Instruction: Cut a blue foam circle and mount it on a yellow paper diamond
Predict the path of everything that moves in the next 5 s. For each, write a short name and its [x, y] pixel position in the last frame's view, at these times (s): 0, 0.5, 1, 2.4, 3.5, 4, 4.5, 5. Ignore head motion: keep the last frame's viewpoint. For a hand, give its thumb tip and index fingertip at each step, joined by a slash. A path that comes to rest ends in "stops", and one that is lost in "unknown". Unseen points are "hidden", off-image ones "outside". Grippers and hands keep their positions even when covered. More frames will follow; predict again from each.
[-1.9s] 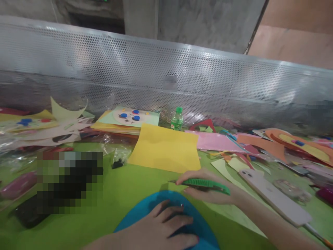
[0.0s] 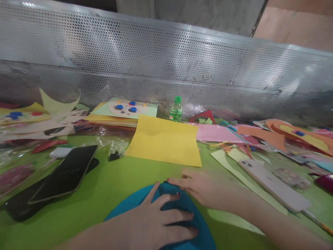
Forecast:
green utility knife: [174, 183] [176, 183] [175, 183] [179, 185] hidden hidden [192, 182] [198, 165]
left hand: outside/[204, 239] outside/[205, 238] outside/[205, 235] outside/[204, 239] outside/[200, 232] outside/[198, 227] outside/[197, 232] outside/[204, 237]
right hand: [187, 187]/[169, 182] [190, 188]/[171, 177] [185, 187]/[177, 183] [192, 188]/[182, 187] unknown

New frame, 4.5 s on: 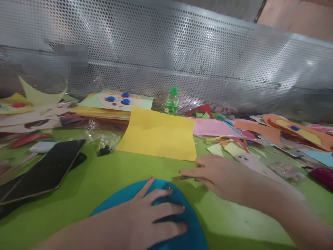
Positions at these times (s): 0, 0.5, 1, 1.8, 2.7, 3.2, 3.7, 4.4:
green utility knife: [186, 178] [194, 160] [190, 161] [220, 157] [227, 157] stops
blue foam circle: [151, 224] [151, 224] [151, 224] [147, 222] [114, 224] [108, 239] [113, 238] [115, 230]
small clear bag of black clay: [106, 145] [106, 145] [106, 145] [106, 145] [106, 145] [106, 145] [106, 145] [101, 140]
left hand: outside/[189, 232] outside/[196, 240] outside/[189, 247] outside/[180, 204] [149, 183]/[153, 161] [147, 187]/[148, 161] [135, 172]/[136, 160] [109, 149]/[103, 139]
right hand: [199, 177]/[183, 175] [191, 169]/[172, 175] [188, 174]/[168, 176] [208, 165]/[190, 158] unknown

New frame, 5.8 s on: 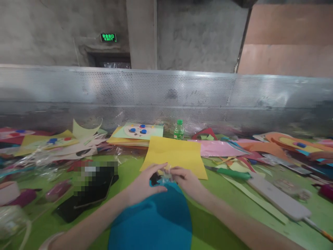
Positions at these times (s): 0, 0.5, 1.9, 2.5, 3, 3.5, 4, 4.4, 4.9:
blue foam circle: [152, 222] [152, 222] [152, 222] [152, 222] [151, 221] [171, 226] [172, 223] [170, 225] [148, 237]
yellow paper sheet: [174, 156] [174, 156] [174, 156] [174, 156] [174, 156] [174, 156] [174, 162] [168, 169] [168, 174]
small clear bag of black clay: [161, 178] [163, 177] [165, 180] [132, 162] [126, 169] stops
left hand: [166, 188]/[168, 164] [162, 179]/[163, 168] [166, 176]/[163, 168] [131, 164]/[136, 158] [165, 200]/[170, 187] [164, 190]/[169, 187] [160, 182]/[157, 174] [159, 188]/[158, 181] [160, 185]/[160, 180]
right hand: [173, 176]/[166, 180] [173, 175]/[165, 177] [169, 181]/[168, 184] [177, 165]/[178, 168] [170, 180]/[170, 181] [167, 184]/[167, 187] [181, 181]/[180, 183] [172, 186]/[172, 189] [172, 203]/[174, 205]

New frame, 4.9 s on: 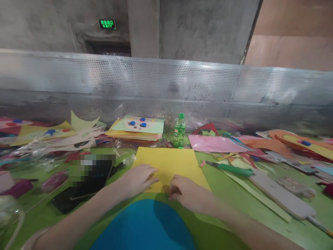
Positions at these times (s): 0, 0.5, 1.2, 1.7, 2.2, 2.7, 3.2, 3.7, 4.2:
blue foam circle: [146, 231] [153, 230] [164, 231] [168, 233] [163, 237] [170, 227] [169, 229] [165, 209] [171, 203]
left hand: [159, 179]/[159, 174] [156, 204]/[164, 183] [154, 212]/[165, 178] [160, 223]/[157, 206] [151, 242]/[167, 194] [157, 218]/[151, 201] [155, 214]/[149, 198] [154, 174]/[155, 169] [152, 175]/[148, 175]
right hand: [172, 198]/[173, 200] [161, 202]/[166, 199] [174, 245]/[183, 244] [178, 227]/[179, 221] [182, 179]/[184, 178] [198, 168]/[200, 170] unknown

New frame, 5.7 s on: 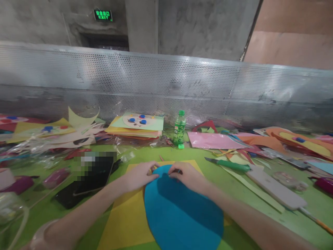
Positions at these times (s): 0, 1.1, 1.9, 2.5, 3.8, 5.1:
blue foam circle: [182, 210] [183, 211] [183, 220] stops
left hand: [160, 175]/[160, 168] [167, 190]/[166, 169] [166, 215]/[174, 184] unknown
right hand: [171, 174]/[169, 178] [180, 160]/[176, 159] [196, 169]/[180, 158] [199, 169]/[181, 155] [189, 171]/[174, 156] [195, 170]/[178, 154]

